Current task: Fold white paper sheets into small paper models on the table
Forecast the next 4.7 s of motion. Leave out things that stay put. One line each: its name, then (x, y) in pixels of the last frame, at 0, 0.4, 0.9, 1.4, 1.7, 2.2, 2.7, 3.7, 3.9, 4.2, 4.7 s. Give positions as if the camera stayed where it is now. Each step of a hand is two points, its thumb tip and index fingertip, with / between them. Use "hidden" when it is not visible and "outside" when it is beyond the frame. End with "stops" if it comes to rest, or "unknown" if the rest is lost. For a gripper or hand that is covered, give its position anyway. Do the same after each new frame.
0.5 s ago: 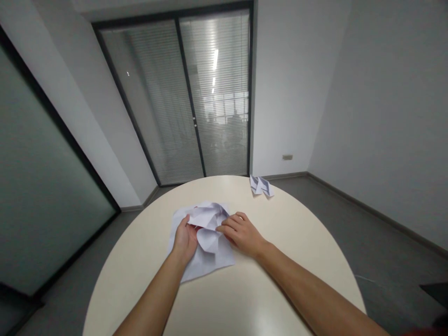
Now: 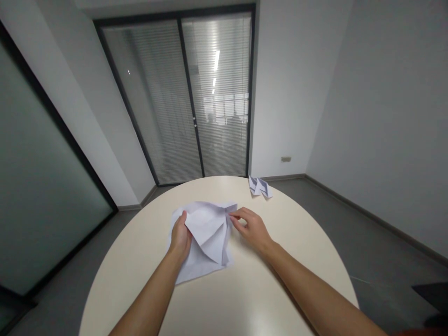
white folded paper model / creased sheet: (209, 229) (214, 226) (212, 221) (216, 221) (222, 234) (215, 230) (201, 237) (198, 242) (195, 242) (199, 247) (199, 247)
left hand: (188, 212)/(193, 210) (194, 212)/(201, 210) (182, 212)/(188, 208) (195, 214)/(196, 212) (208, 221)/(197, 201) (192, 206)/(192, 205) (187, 195)/(189, 193) (207, 202)/(208, 195) (217, 220)/(210, 211) (212, 225)/(209, 214) (207, 224)/(206, 214)
right hand: (233, 218)/(229, 218) (229, 222)/(233, 219) (240, 213)/(239, 215) (236, 214)/(235, 204) (235, 214)/(230, 211) (237, 210)/(234, 209) (226, 231)/(219, 245) (230, 251)/(218, 245) (228, 256)/(218, 252) (235, 207)/(232, 202) (245, 191)/(248, 192)

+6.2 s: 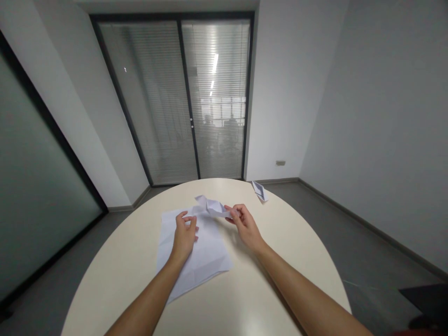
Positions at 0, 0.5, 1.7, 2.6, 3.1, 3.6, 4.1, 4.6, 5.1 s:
white folded paper model / creased sheet: (212, 207) (202, 219) (207, 220) (203, 220) (209, 213) (203, 214) (191, 252) (194, 249) (196, 257)
left hand: (195, 216)/(188, 212) (202, 221)/(199, 226) (203, 222)/(200, 227) (195, 220)/(192, 225) (189, 216)/(190, 213) (173, 212)/(177, 210) (171, 216)/(171, 216) (188, 207)/(189, 204) (214, 233)/(212, 224)
right hand: (233, 212)/(231, 214) (216, 230)/(210, 234) (227, 227)/(224, 223) (228, 215)/(226, 217) (239, 210)/(243, 208) (240, 216)/(238, 210) (212, 306)/(188, 288) unknown

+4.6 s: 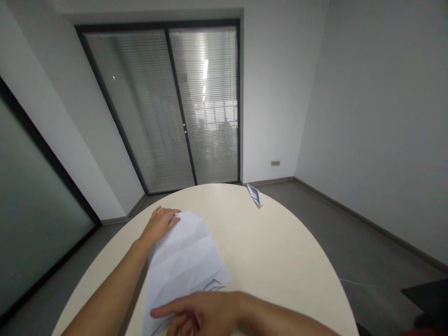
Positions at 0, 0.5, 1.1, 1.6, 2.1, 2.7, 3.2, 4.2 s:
white folded paper model / creased sheet: (183, 265) (175, 285) stops
white folded paper model / creased sheet: (255, 195) (255, 195) (237, 206) (201, 232) (205, 231) (197, 229) (197, 231) (202, 236)
left hand: (179, 217)/(181, 214) (207, 244)/(206, 234) (206, 246)/(200, 230) (195, 233)/(181, 221) (188, 233)/(175, 221) (194, 232)/(194, 234) (195, 235)/(193, 237) (193, 238)/(192, 241)

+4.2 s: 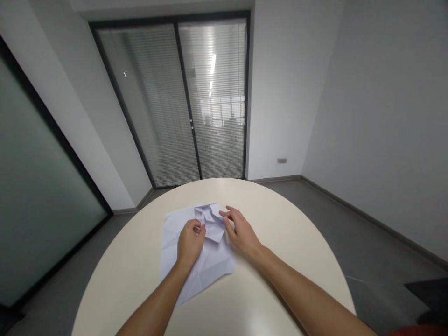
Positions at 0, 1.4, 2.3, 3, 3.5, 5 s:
white folded paper model / creased sheet: (211, 223) (222, 233) (224, 235) (227, 236) (222, 238) (210, 213)
left hand: (203, 225)/(202, 228) (213, 235)/(216, 238) (215, 236)/(217, 239) (214, 230)/(215, 225) (213, 226)/(212, 225) (170, 213)/(171, 215)
right hand: (224, 220)/(222, 219) (233, 220)/(224, 219) (235, 219)/(233, 221) (234, 223)/(229, 224) (226, 228)/(219, 227) (242, 202)/(240, 202)

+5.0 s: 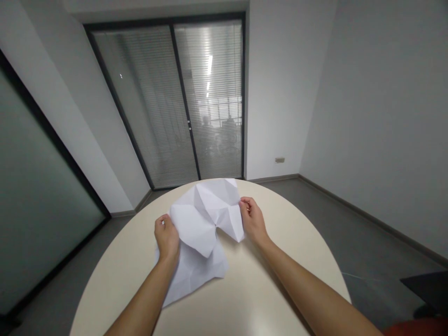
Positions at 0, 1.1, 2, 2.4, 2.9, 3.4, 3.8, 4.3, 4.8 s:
white folded paper model / creased sheet: (209, 214) (220, 209) (180, 243) (185, 252) (185, 249) (171, 250) (153, 253) (162, 227) (146, 238)
stack of creased white paper sheets: (193, 267) (193, 267) (193, 267) (193, 267) (187, 250) (172, 250) (154, 253) (160, 230) (144, 241)
left hand: (169, 214)/(170, 216) (209, 226)/(211, 220) (162, 206)/(162, 206) (177, 210)/(179, 204) (218, 233)/(205, 217) (204, 232)/(195, 218) (187, 234)/(188, 222) (164, 196)/(169, 189) unknown
right hand: (240, 202)/(238, 202) (254, 197)/(252, 195) (203, 261)/(194, 255) (191, 304)/(184, 277) (219, 241)/(222, 249) (222, 230)/(224, 235) stops

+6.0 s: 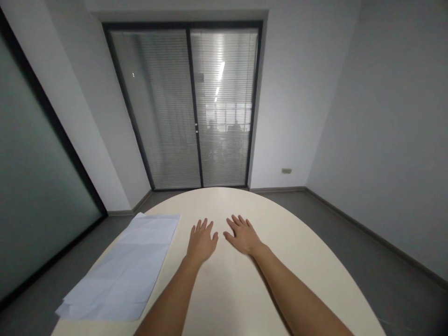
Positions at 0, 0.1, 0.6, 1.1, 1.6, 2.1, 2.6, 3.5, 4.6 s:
white folded paper model / creased sheet: (126, 267) (126, 267) (126, 267) (126, 267) (126, 267) (123, 269) (130, 267) (223, 249) (223, 251)
left hand: (216, 234)/(212, 223) (216, 235)/(213, 224) (221, 241)/(216, 226) (220, 242)/(216, 229) (193, 229)/(188, 216) (172, 234)/(166, 228) (180, 225)/(179, 223) (231, 259)/(240, 260) (206, 238)/(209, 228)

